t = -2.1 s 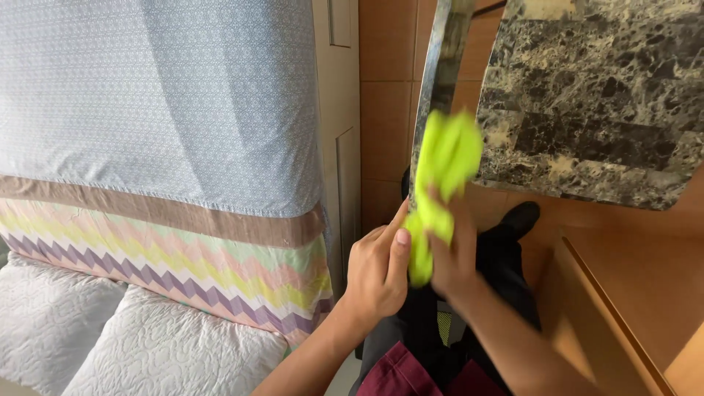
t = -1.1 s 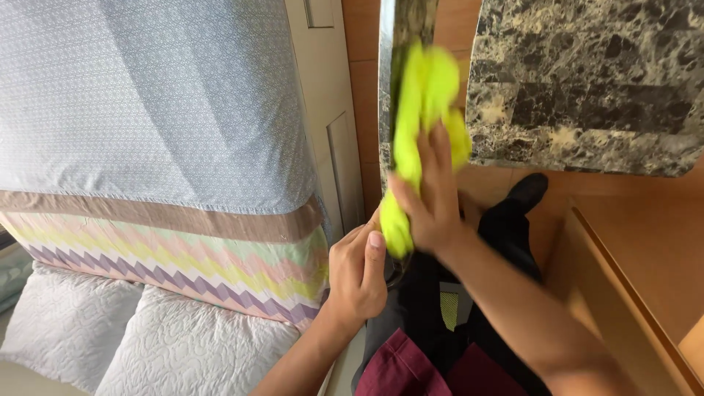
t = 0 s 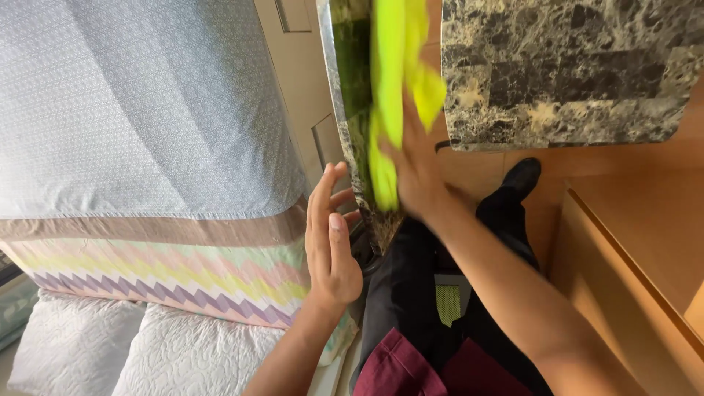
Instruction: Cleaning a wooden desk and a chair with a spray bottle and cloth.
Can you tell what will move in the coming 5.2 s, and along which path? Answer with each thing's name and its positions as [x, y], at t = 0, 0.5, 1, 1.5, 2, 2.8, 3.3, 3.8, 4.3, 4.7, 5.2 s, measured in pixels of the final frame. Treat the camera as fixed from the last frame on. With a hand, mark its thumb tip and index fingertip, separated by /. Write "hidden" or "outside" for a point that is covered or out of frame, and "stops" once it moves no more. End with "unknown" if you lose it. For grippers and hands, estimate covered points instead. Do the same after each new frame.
neon yellow-green cloth: [396, 88] [314, 35] [349, 91] [390, 149] [408, 176] [568, 229] [494, 289] [338, 315] [478, 382] outside outside
marble-patterned chair with black metal frame: [354, 82] [354, 82] [354, 82] [368, 98] [375, 108] [374, 90] [403, 111] [396, 129] outside hidden hidden
left hand: [333, 212]/[333, 171] [319, 234]/[300, 173] [317, 234]/[298, 173] [354, 221]/[336, 173] [395, 238]/[358, 192] [571, 321]/[551, 221] [381, 202]/[353, 154] [437, 210]/[407, 131] outside outside/[607, 375] outside
right hand: [388, 139]/[381, 104] outside/[331, 13] [360, 127]/[364, 62] [390, 127]/[384, 120] [407, 155]/[395, 172] [571, 250]/[551, 225] [502, 309]/[503, 263] [338, 312]/[348, 280] [483, 388]/[486, 347] outside outside

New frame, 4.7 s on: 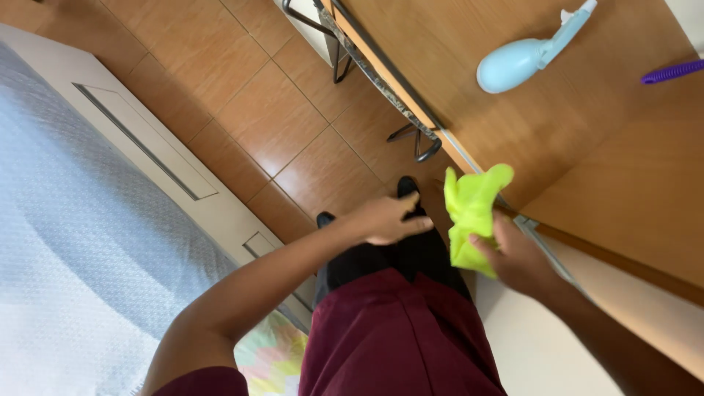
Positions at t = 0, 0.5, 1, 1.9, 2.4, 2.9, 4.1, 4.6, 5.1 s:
neon yellow-green cloth: [472, 215] [385, 199] [401, 99] outside outside outside outside outside outside
left hand: [431, 222]/[415, 193] [365, 206]/[366, 188] [371, 60]/[386, 49] outside outside outside outside outside outside
right hand: [471, 237]/[475, 211] [396, 217]/[417, 162] [456, 67]/[453, 75] outside outside outside outside outside outside

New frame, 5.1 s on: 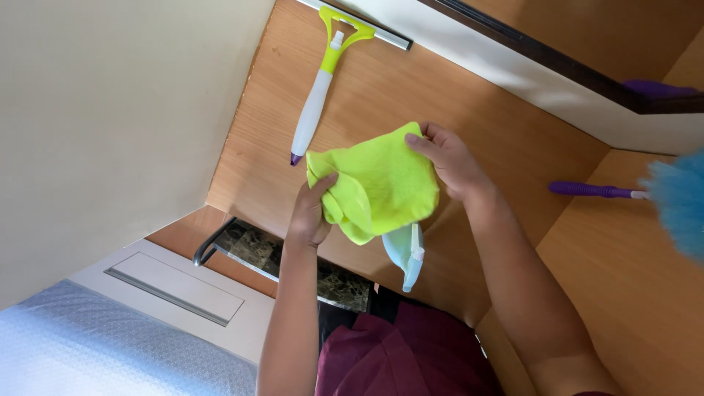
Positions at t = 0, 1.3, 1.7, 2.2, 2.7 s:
neon yellow-green cloth: [376, 184] [369, 173] [362, 169] [364, 175] [300, 185]
left hand: [322, 171]/[340, 160] [338, 205]/[340, 183] [325, 204]/[324, 181] [298, 180]/[309, 168] [275, 209]/[266, 185]
right hand: [411, 136]/[403, 137] [402, 164]/[392, 165] [412, 165]/[400, 145] [423, 137]/[401, 139] [425, 188]/[417, 159]

